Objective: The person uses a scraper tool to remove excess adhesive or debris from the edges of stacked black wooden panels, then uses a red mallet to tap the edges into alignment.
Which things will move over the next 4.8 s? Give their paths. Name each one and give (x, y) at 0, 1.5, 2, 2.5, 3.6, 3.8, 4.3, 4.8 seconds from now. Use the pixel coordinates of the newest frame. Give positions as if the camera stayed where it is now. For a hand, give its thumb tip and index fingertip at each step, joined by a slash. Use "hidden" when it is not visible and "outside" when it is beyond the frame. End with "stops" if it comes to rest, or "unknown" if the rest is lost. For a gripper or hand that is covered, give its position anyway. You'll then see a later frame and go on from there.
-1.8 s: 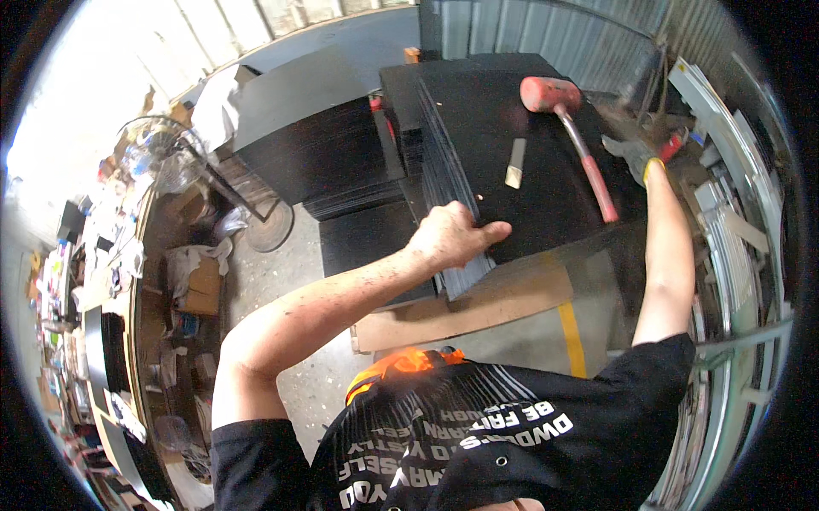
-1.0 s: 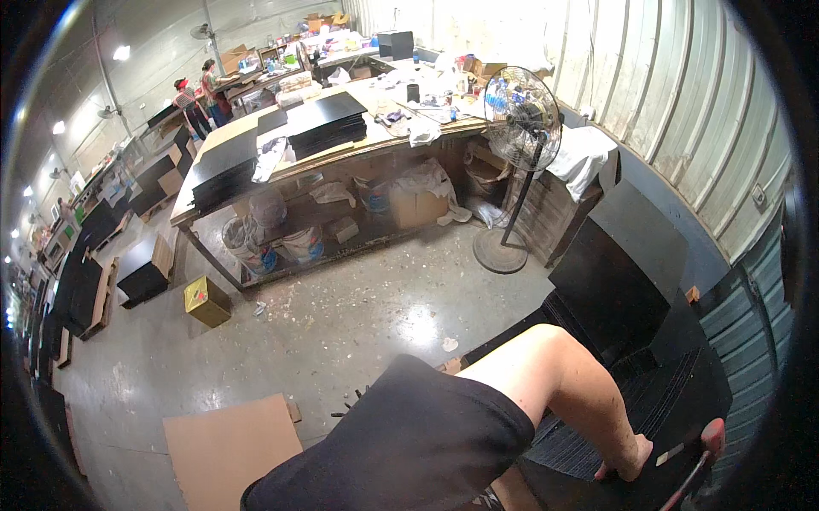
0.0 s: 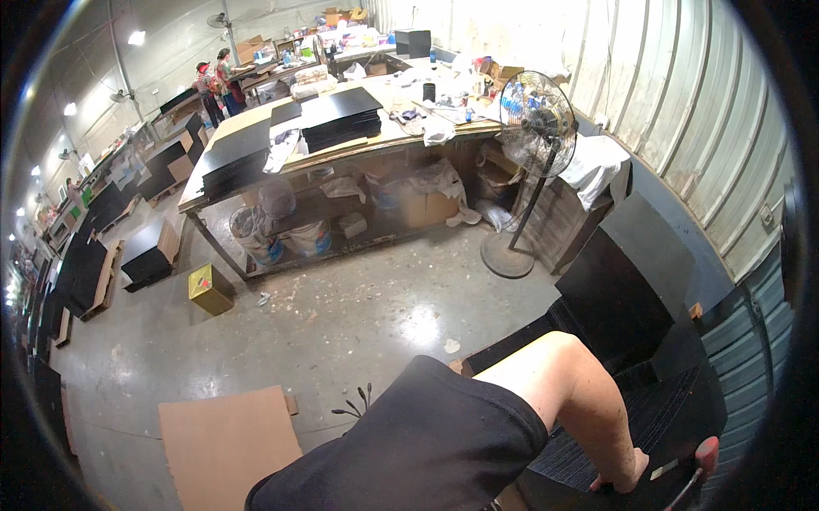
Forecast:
red mallet: (705, 459) (705, 459) (705, 459) (706, 461) outside outside outside outside
left hand: (616, 489)/(616, 487) (445, 366)/(433, 369) (363, 353)/(358, 354) (414, 346)/(410, 345) (656, 456)/(658, 454) (657, 452)/(655, 453) (660, 453)/(658, 458) (656, 460)/(658, 461)
right hand: (596, 399)/(605, 388) (621, 410)/(626, 406) (680, 506)/(682, 506) (671, 494)/(675, 500) (521, 507)/(520, 501) (527, 491)/(525, 492) (526, 495)/(535, 483) (527, 502)/(538, 489)

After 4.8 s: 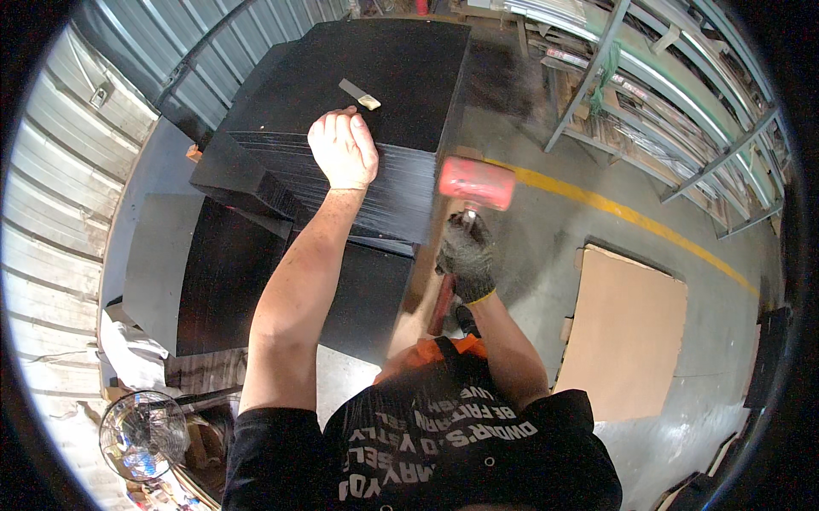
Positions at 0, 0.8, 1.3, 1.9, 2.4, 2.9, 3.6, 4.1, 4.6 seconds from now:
red mallet: (476, 187) (477, 200) (470, 202) (482, 179) (480, 175) (491, 197) (464, 207) (467, 215) (463, 217)
right hand: (474, 219)/(455, 221) (450, 230)/(448, 230) (444, 234)/(443, 233) (476, 210)/(458, 213) (474, 209)/(453, 213) (478, 219)/(462, 223) (442, 232)/(442, 238) (439, 240)/(437, 247) (436, 242)/(438, 249)

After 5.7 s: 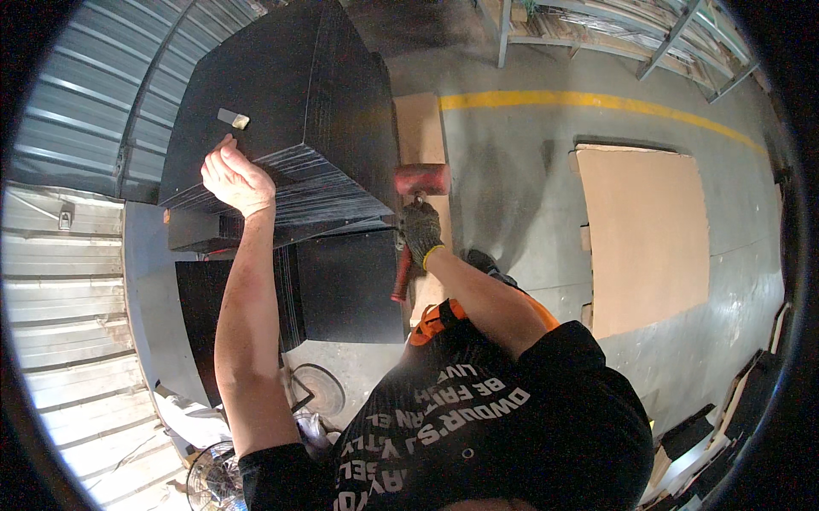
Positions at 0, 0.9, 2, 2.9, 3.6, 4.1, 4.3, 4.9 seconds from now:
red mallet: (421, 183) (418, 201) (415, 210) (427, 201) (393, 230) (396, 230) (399, 239) (402, 231)
left hand: (227, 147)/(233, 139) (221, 157)/(230, 148) (218, 155)/(225, 145) (229, 146)/(234, 137) (238, 136)/(243, 131) (241, 132)/(243, 130) stops
right hand: (400, 208)/(399, 220) (409, 219)/(408, 231) (401, 230)/(407, 236) (419, 242)/(426, 239) (424, 239)/(421, 229) (428, 240)/(421, 229) (433, 240)/(423, 228) (435, 236)/(426, 224)

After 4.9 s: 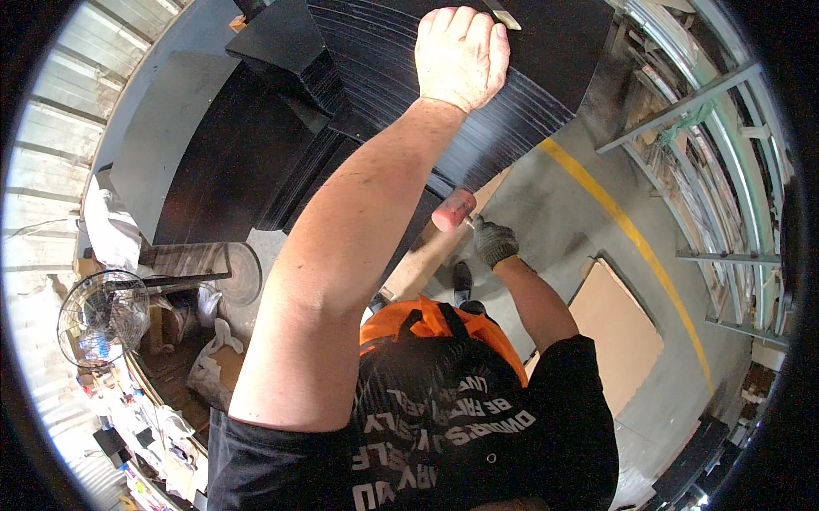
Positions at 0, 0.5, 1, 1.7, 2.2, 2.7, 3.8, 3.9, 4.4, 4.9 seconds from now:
red mallet: (454, 211) (454, 212) (506, 221) (503, 196) (512, 205) (491, 201) (521, 194) (522, 187) (535, 182) (529, 179)
left hand: (501, 29)/(495, 26) (498, 28)/(490, 25) (491, 25)/(484, 21) (472, 21)/(471, 19) stops
right hand: (478, 238)/(477, 222) (476, 236)/(476, 225) (485, 242)/(486, 241) (484, 207)/(482, 215) (488, 207)/(483, 215) (477, 210)/(475, 220) (489, 205)/(485, 210) (488, 205)/(487, 209) (497, 201)/(501, 205) (496, 203)/(500, 200)

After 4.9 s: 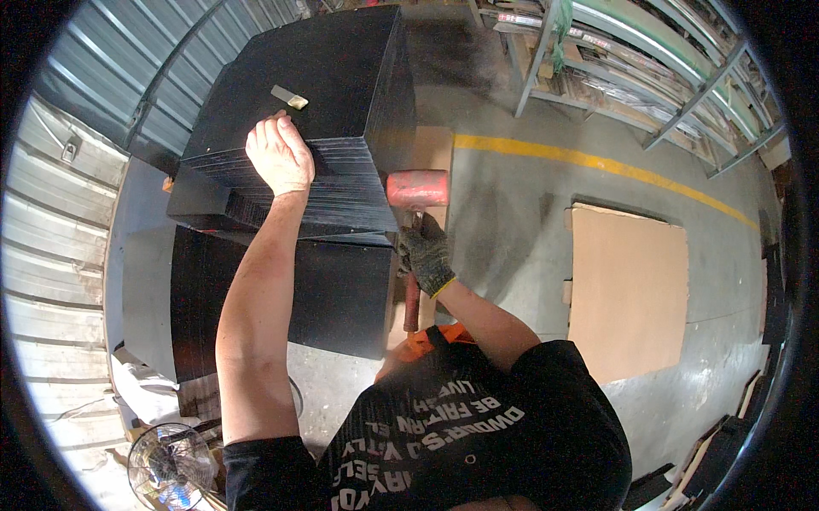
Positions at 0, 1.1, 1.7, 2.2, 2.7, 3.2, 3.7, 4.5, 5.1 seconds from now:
red mallet: (417, 192) (417, 189) (416, 178) (431, 174) (423, 172) (425, 164) (427, 160) (413, 153) (417, 152)
right hand: (403, 228)/(406, 223) (399, 227)/(404, 220) (401, 222)/(406, 210) (403, 219)/(408, 202) (400, 215)/(406, 205) (400, 214)/(409, 193) (401, 213)/(408, 193) (395, 210)/(401, 184) (397, 204)/(407, 179)

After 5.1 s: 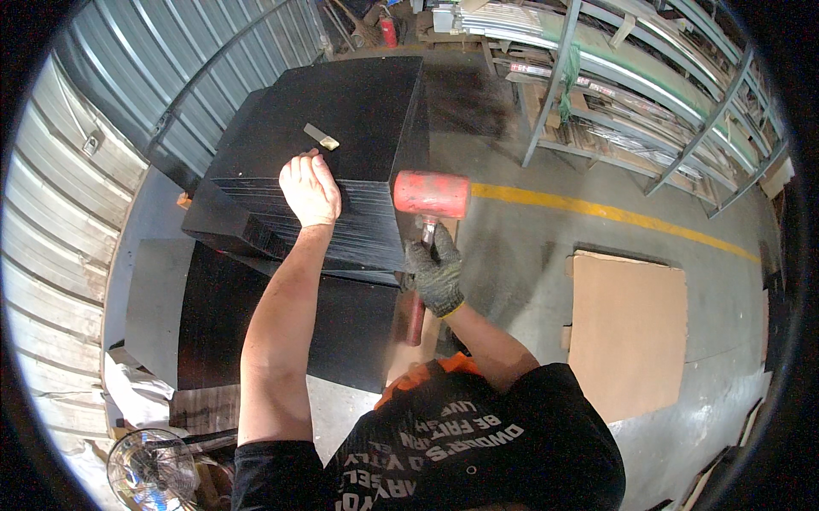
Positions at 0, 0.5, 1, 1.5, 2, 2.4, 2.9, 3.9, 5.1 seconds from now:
red mallet: (431, 198) (435, 198) (428, 196) (458, 214) (362, 246) (364, 233) (367, 243) (423, 204) (425, 189)
right hand: (410, 245)/(421, 223) (414, 241)/(422, 223) (409, 248)/(417, 223) (434, 254)/(440, 241) (398, 272)/(399, 253) (395, 265)/(395, 235) (397, 273)/(396, 250) (408, 246)/(408, 236) (412, 236)/(411, 232)

